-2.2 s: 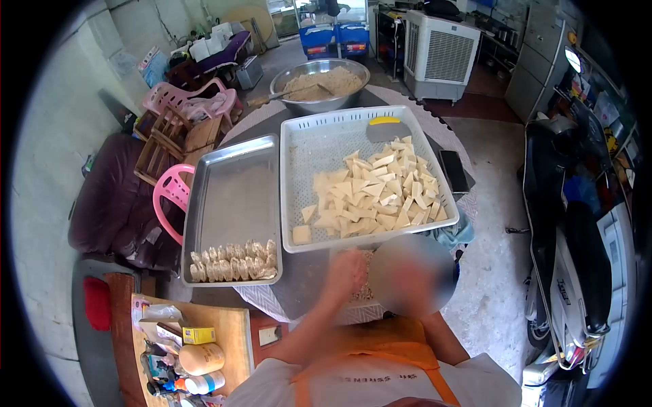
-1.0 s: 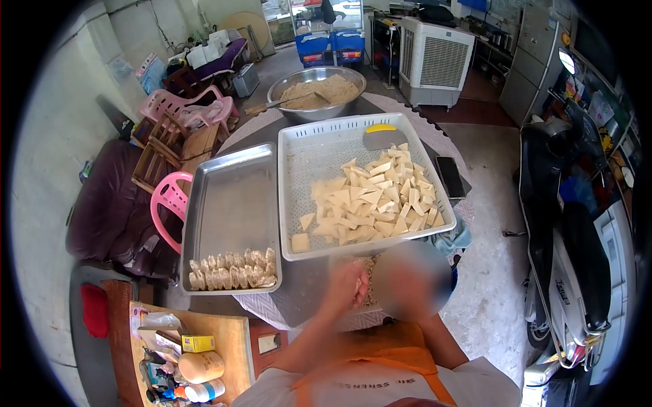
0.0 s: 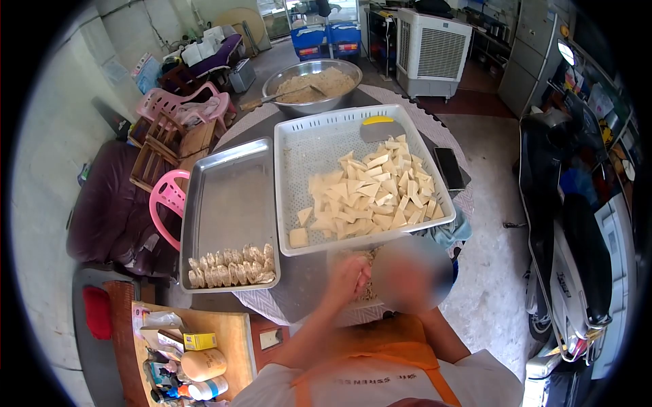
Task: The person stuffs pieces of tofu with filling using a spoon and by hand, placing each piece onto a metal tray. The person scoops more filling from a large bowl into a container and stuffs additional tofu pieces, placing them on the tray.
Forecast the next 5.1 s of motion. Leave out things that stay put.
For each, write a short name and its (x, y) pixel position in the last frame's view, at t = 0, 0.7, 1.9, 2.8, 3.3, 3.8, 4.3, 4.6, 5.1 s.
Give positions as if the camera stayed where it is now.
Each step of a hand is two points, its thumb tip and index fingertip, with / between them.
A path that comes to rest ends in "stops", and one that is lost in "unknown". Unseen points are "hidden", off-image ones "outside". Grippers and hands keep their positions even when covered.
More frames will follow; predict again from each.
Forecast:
metal spoon: hidden hidden hidden hidden (396, 265) (401, 278) (400, 276) (403, 273) (392, 264)
stuffed tofu piece: hidden hidden hidden hidden hidden (344, 272) (361, 262) (350, 271) (366, 276)
left hand: (361, 257)/(365, 274) (354, 256)/(358, 278) (344, 278)/(355, 278) (354, 275)/(365, 269) (343, 239)/(360, 237) (336, 242)/(351, 244) (347, 244)/(362, 239) (343, 247)/(353, 262) (351, 246)/(381, 257)
right hand: (398, 263)/(394, 272) (400, 265)/(394, 273) (373, 268)/(384, 279) (397, 260)/(399, 259) (407, 258)/(405, 265) (400, 273)/(396, 283) (398, 272)/(395, 279) (403, 268)/(398, 272) (409, 254)/(397, 260)

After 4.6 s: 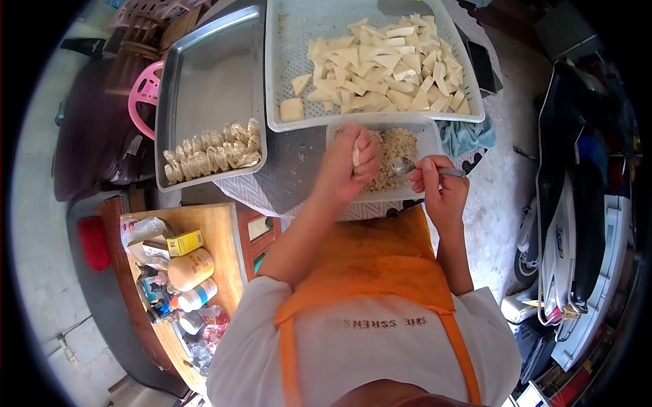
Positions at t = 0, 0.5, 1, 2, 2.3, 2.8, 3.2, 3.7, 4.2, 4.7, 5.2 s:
metal spoon: (426, 169) (415, 154) (422, 153) (435, 150) (439, 155) (421, 158) (415, 157) stops
stuffed tofu piece: (358, 155) (381, 164) (379, 144) (372, 146) (362, 147) (312, 152) (240, 152) (193, 155) (167, 157) stops
left hand: (350, 122)/(363, 143) (364, 122)/(400, 143) (365, 120)/(382, 119) (372, 146)/(375, 133) (360, 129)/(374, 125) (309, 118)/(331, 134) (174, 121)/(170, 113) (166, 138)/(167, 133) (162, 155)/(166, 149) (164, 155)/(171, 147) (166, 158)/(174, 145)
right hand: (427, 163)/(419, 166) (439, 147)/(423, 151) unknown

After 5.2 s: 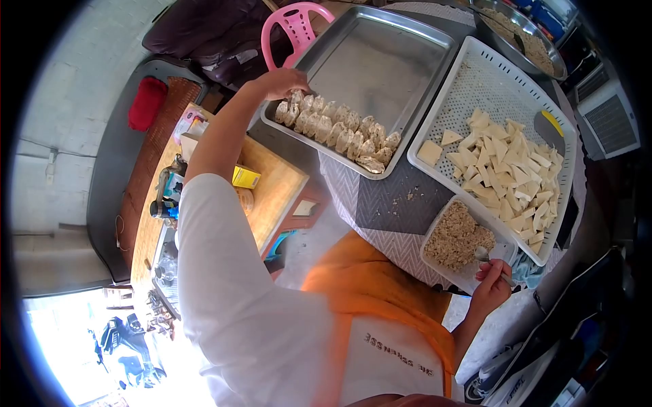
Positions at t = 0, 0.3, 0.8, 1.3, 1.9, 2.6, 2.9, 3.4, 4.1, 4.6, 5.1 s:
metal spoon: (494, 266) (494, 266) (494, 266) (494, 266) (507, 255) (495, 278) (475, 274) (485, 253) (513, 270) (495, 249) (516, 278)
triangular tofu piece: (450, 136) (450, 136) (450, 136) (455, 153) (461, 179) (467, 221) (470, 226) (464, 219) (471, 229) (472, 232) (474, 235)
left hand: (290, 95)/(305, 91) (288, 92)/(299, 86) (285, 91)/(301, 86) (455, 133)/(458, 126) (465, 192)/(472, 173) (470, 224)/(486, 214) (470, 230)/(489, 219) (465, 225)/(480, 218) (472, 240)/(490, 234) (481, 244)/(490, 241) (480, 236)/(489, 236)
right hand: (498, 263)/(489, 263) (499, 263)/(488, 263) (498, 262)/(489, 263) (498, 264)/(488, 265) (506, 259)/(506, 259) (495, 275)/(494, 271) (474, 276)/(478, 269) (487, 252)/(477, 254) (514, 263)/(503, 259) (490, 248)/(488, 252) (530, 275)/(517, 275)

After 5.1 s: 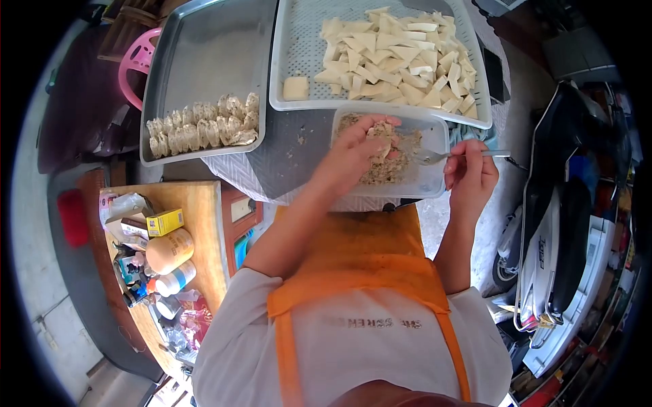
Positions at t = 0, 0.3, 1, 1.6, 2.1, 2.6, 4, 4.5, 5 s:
metal spoon: (456, 155) (435, 158) (430, 154) (446, 155) (445, 159) (442, 159) (409, 144) (451, 150) (460, 155)
triangular tofu piece: (380, 137) (380, 155) (378, 153) (376, 151) (375, 149) (374, 147) hidden (377, 139) (382, 151)
left hand: (384, 134)/(397, 129) (378, 129)/(389, 141) (369, 128)/(379, 158) (379, 124)/(394, 135) (381, 125)/(377, 152) (363, 111)/(390, 136) (370, 117)/(376, 145) (374, 114)/(390, 124) (386, 127)/(395, 136)
right hand: (473, 143)/(456, 151) (461, 149)/(440, 156) (446, 147)/(429, 153) (467, 151)/(446, 150) (468, 156)/(447, 154) (465, 157)/(445, 155) (410, 141)/(401, 152) (462, 141)/(444, 144) (468, 145)/(454, 148)

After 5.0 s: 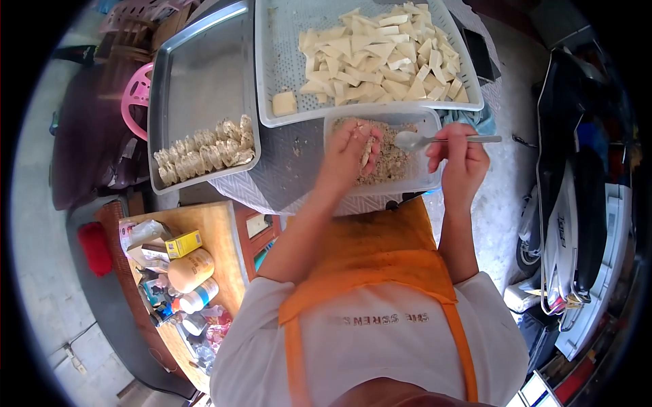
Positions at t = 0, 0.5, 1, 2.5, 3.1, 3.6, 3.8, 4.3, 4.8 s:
metal spoon: (443, 140) (403, 145) (429, 143) (402, 142) (442, 137) (428, 144) (426, 144) (416, 147) (443, 139)
triangular tofu piece: (367, 151) (361, 150) hidden (360, 150) (361, 146) (380, 135) (370, 142) (374, 138) (373, 134)
left hand: (366, 127)/(379, 134) (342, 114)/(377, 125) (353, 117)/(373, 140) (340, 113)/(381, 128) (337, 110)/(386, 126) (366, 115)/(384, 114) (357, 115)/(376, 113) (362, 113)/(374, 124) (382, 137)/(387, 130)
right hand: (449, 129)/(436, 135) (408, 137)/(395, 142) (441, 136)/(427, 138) (414, 133)/(398, 138) (459, 131)/(442, 132) (435, 138)/(422, 141) (434, 137)/(422, 140) (427, 136)/(412, 142) (458, 131)/(442, 135)

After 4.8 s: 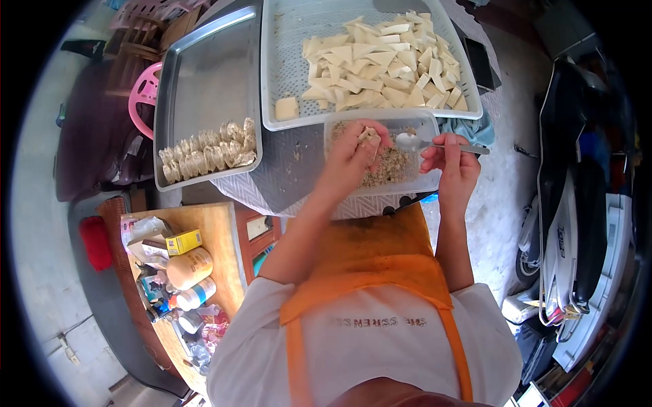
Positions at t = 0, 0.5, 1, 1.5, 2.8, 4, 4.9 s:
metal spoon: (438, 146) (424, 149) (421, 149) (415, 153) (416, 153) hidden (380, 161)
triangular tofu piece: (370, 139) (370, 146) (369, 153) hidden hidden (244, 110) (244, 110)
triangular tofu piece: hidden hidden hidden hidden hidden (313, 50) (356, 140)
left hand: (378, 142)/(383, 136) (360, 128)/(365, 153) (364, 126)/(387, 135) (351, 123)/(354, 151) (271, 55)/(268, 50) (321, 60)/(320, 51) (354, 141)/(369, 120)
right hand: (453, 137)/(437, 141) (428, 142)/(417, 146) (423, 142)/(413, 146) (420, 146)/(412, 149) (415, 149)/(413, 153) (414, 163)/(415, 149) (379, 163)/(375, 158)

